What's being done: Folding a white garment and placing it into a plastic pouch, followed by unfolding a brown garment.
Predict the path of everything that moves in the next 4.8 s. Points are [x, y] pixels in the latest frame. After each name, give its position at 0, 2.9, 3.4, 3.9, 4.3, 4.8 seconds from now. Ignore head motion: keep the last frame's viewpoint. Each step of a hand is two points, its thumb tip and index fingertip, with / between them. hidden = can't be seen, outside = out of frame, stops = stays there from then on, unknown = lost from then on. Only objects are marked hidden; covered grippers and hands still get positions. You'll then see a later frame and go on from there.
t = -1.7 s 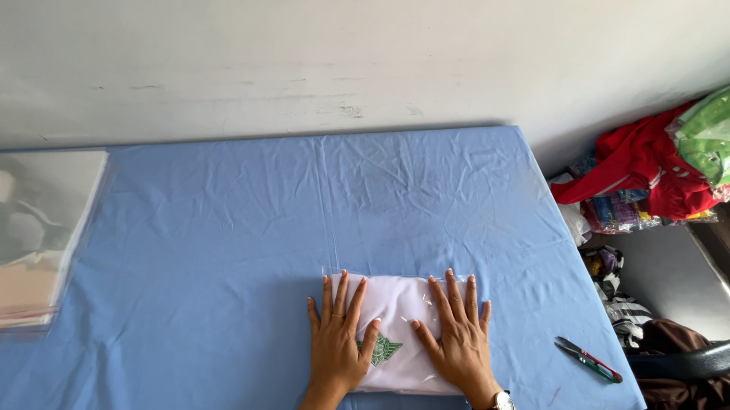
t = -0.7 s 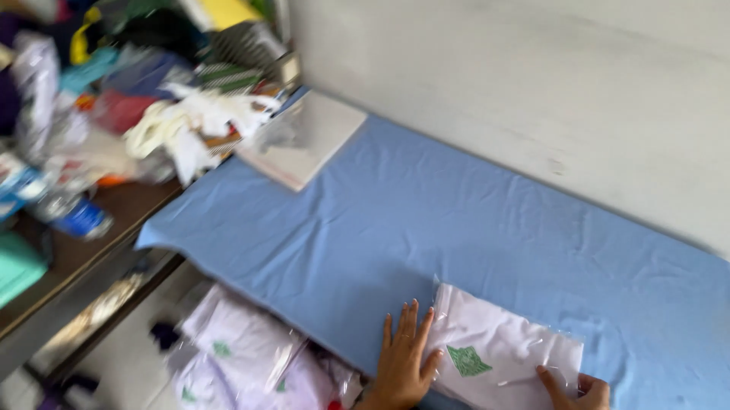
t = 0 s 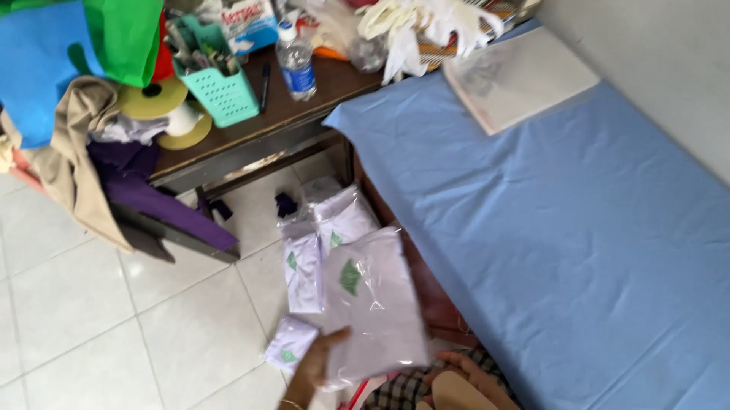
right hand: [460, 363]/[450, 353] outside unknown

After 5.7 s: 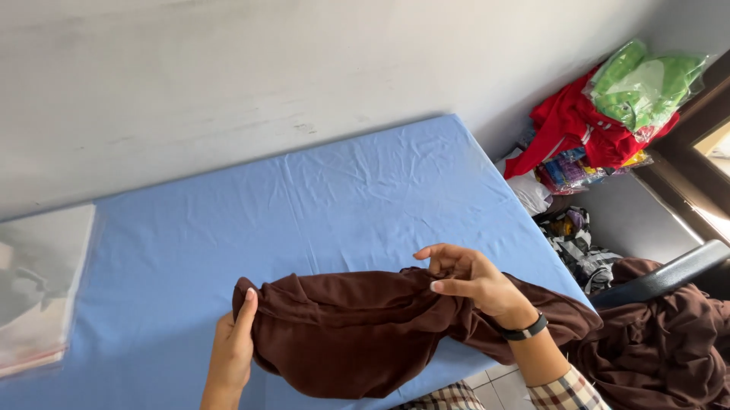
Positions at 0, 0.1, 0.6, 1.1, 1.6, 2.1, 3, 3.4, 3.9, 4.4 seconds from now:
brown garment with green emblem: [388, 325] [382, 322] [383, 327] [400, 328] [403, 327] [404, 325] [399, 328] [396, 329] stops
left hand: [253, 290]/[256, 321] [246, 296]/[230, 336] [258, 331]/[230, 367] [266, 365]/[270, 364] [263, 373]/[268, 358] [264, 375]/[270, 365] [250, 350]/[255, 355] [253, 346]/[255, 370] [222, 363]/[229, 374] [261, 388]/[270, 364]
right hand: [430, 285]/[417, 261] [425, 277]/[417, 275] [444, 286]/[436, 284] [461, 310]/[448, 307] [444, 318]/[447, 314] [440, 323]/[441, 320] [440, 303]/[450, 314] [434, 320]/[447, 322] [463, 283]/[459, 301] [446, 306]/[450, 298]

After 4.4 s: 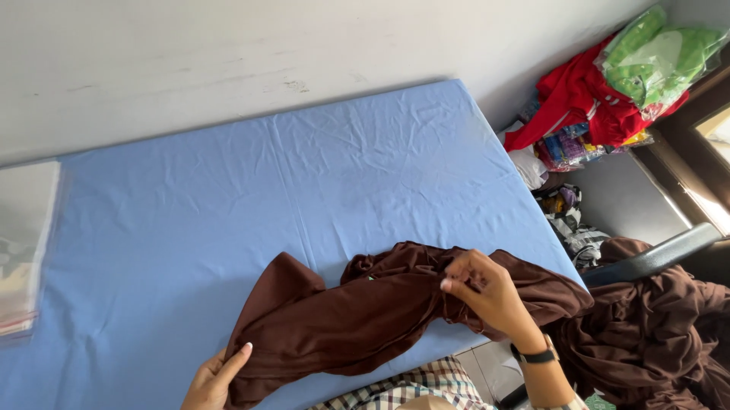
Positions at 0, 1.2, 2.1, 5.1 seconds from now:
brown garment with green emblem: [388, 310] [411, 317] [347, 261] hidden
left hand: [248, 359]/[257, 335] [275, 385]/[285, 387] [190, 132]/[209, 138] unknown
right hand: [443, 284]/[447, 275] [494, 316]/[499, 327] [401, 293]/[399, 299] unknown

